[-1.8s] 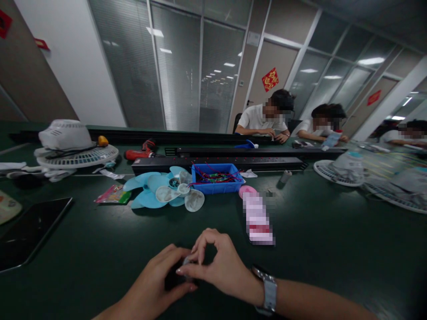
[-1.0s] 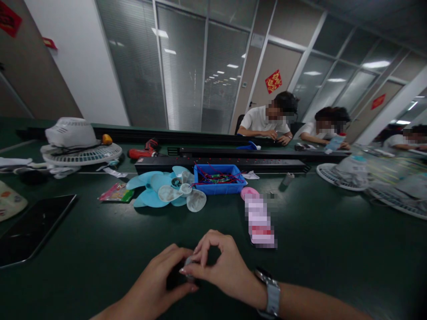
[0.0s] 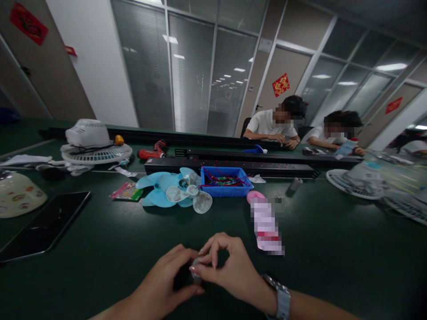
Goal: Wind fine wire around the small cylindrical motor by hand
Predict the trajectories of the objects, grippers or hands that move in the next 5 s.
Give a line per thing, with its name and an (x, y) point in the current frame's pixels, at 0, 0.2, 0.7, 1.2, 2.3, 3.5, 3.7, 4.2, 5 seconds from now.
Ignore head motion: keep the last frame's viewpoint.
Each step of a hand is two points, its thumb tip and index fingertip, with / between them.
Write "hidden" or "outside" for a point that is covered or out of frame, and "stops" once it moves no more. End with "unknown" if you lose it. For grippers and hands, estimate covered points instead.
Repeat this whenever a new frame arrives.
right hand: (195, 273)/(213, 270) (198, 272)/(212, 275) (195, 276)/(213, 267) (195, 272)/(213, 273) (194, 271)/(213, 276) (194, 280)/(211, 267) (194, 275)/(212, 271) (199, 278)/(206, 273) (195, 271)/(201, 273)

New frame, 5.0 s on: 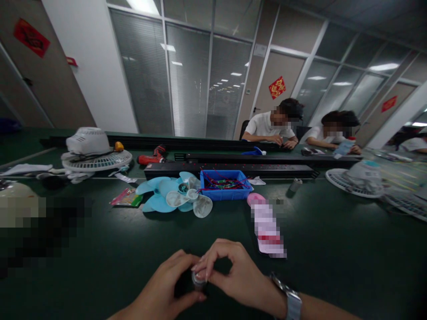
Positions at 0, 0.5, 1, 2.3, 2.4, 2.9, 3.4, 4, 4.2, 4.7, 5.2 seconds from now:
right hand: (196, 276)/(202, 278) (197, 274)/(206, 276) (193, 277)/(202, 274) (195, 280)/(207, 273) (194, 281)/(206, 272) (192, 286)/(205, 276) (193, 279)/(205, 272) (198, 277)/(196, 276) (199, 276)/(196, 280) (194, 278)/(205, 274) (233, 232)/(231, 234)

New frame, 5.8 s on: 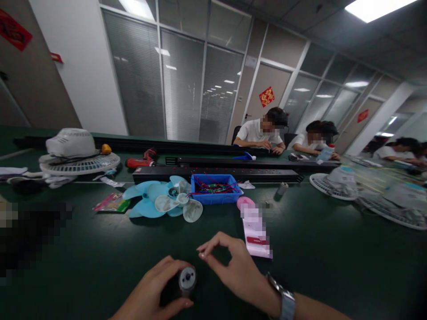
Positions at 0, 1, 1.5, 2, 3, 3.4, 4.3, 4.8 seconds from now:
right hand: (204, 254)/(204, 255) (188, 279)/(188, 280) (185, 284)/(188, 281) (179, 286)/(198, 281) (187, 283)/(196, 274) (185, 286)/(194, 274) (185, 286)/(186, 276) (183, 277)/(189, 279)

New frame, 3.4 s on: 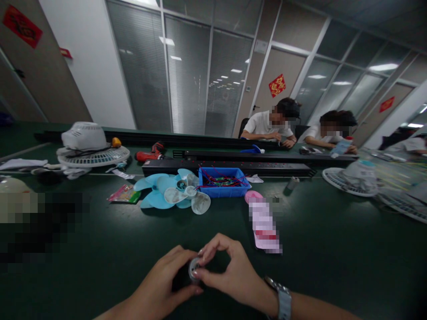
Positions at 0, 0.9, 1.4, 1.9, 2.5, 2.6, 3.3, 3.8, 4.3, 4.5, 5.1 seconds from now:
right hand: (196, 275)/(204, 264) (196, 275)/(196, 265) (194, 266)/(200, 269) (233, 232)/(233, 238) (210, 261)/(215, 270) (203, 271)/(207, 281) (196, 271)/(206, 279) (191, 278)/(210, 279) (191, 277)/(207, 280) (192, 277)/(206, 282) (194, 271)/(212, 279)

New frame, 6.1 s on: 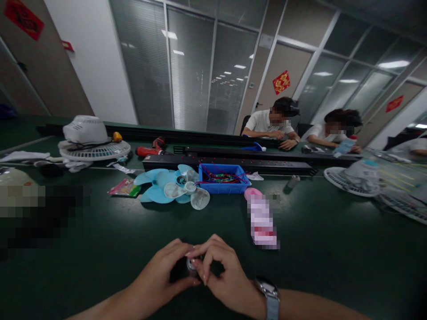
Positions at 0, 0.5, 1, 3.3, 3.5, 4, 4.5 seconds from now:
small silver cylindrical motor: (191, 266) (192, 267) outside outside outside outside outside
left hand: (194, 277)/(201, 262) (197, 280)/(200, 264) outside unknown
right hand: (196, 265)/(205, 282) (195, 265)/(204, 283) outside outside outside outside outside

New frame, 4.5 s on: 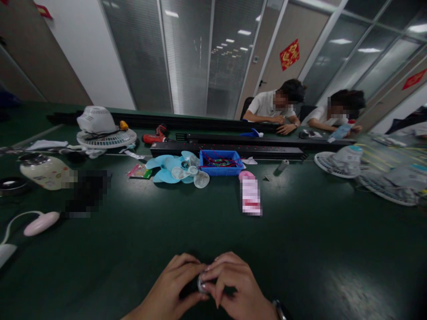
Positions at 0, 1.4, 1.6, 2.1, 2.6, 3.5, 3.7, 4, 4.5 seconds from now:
small silver cylindrical motor: (203, 283) (203, 280) (203, 279) (203, 277) (201, 269) (200, 242) stops
left hand: (206, 294)/(211, 272) (203, 292)/(211, 270) (204, 289)/(211, 267) (202, 288)/(212, 269) (201, 276)/(210, 259) (201, 251)/(207, 234) stops
right hand: (205, 287)/(216, 306) (215, 276)/(212, 299) (210, 274)/(212, 295) (199, 281)/(214, 287) (203, 270)/(210, 281) (201, 242)/(209, 247) (201, 244)/(208, 247) (200, 244)/(212, 246) (201, 244)/(208, 249)

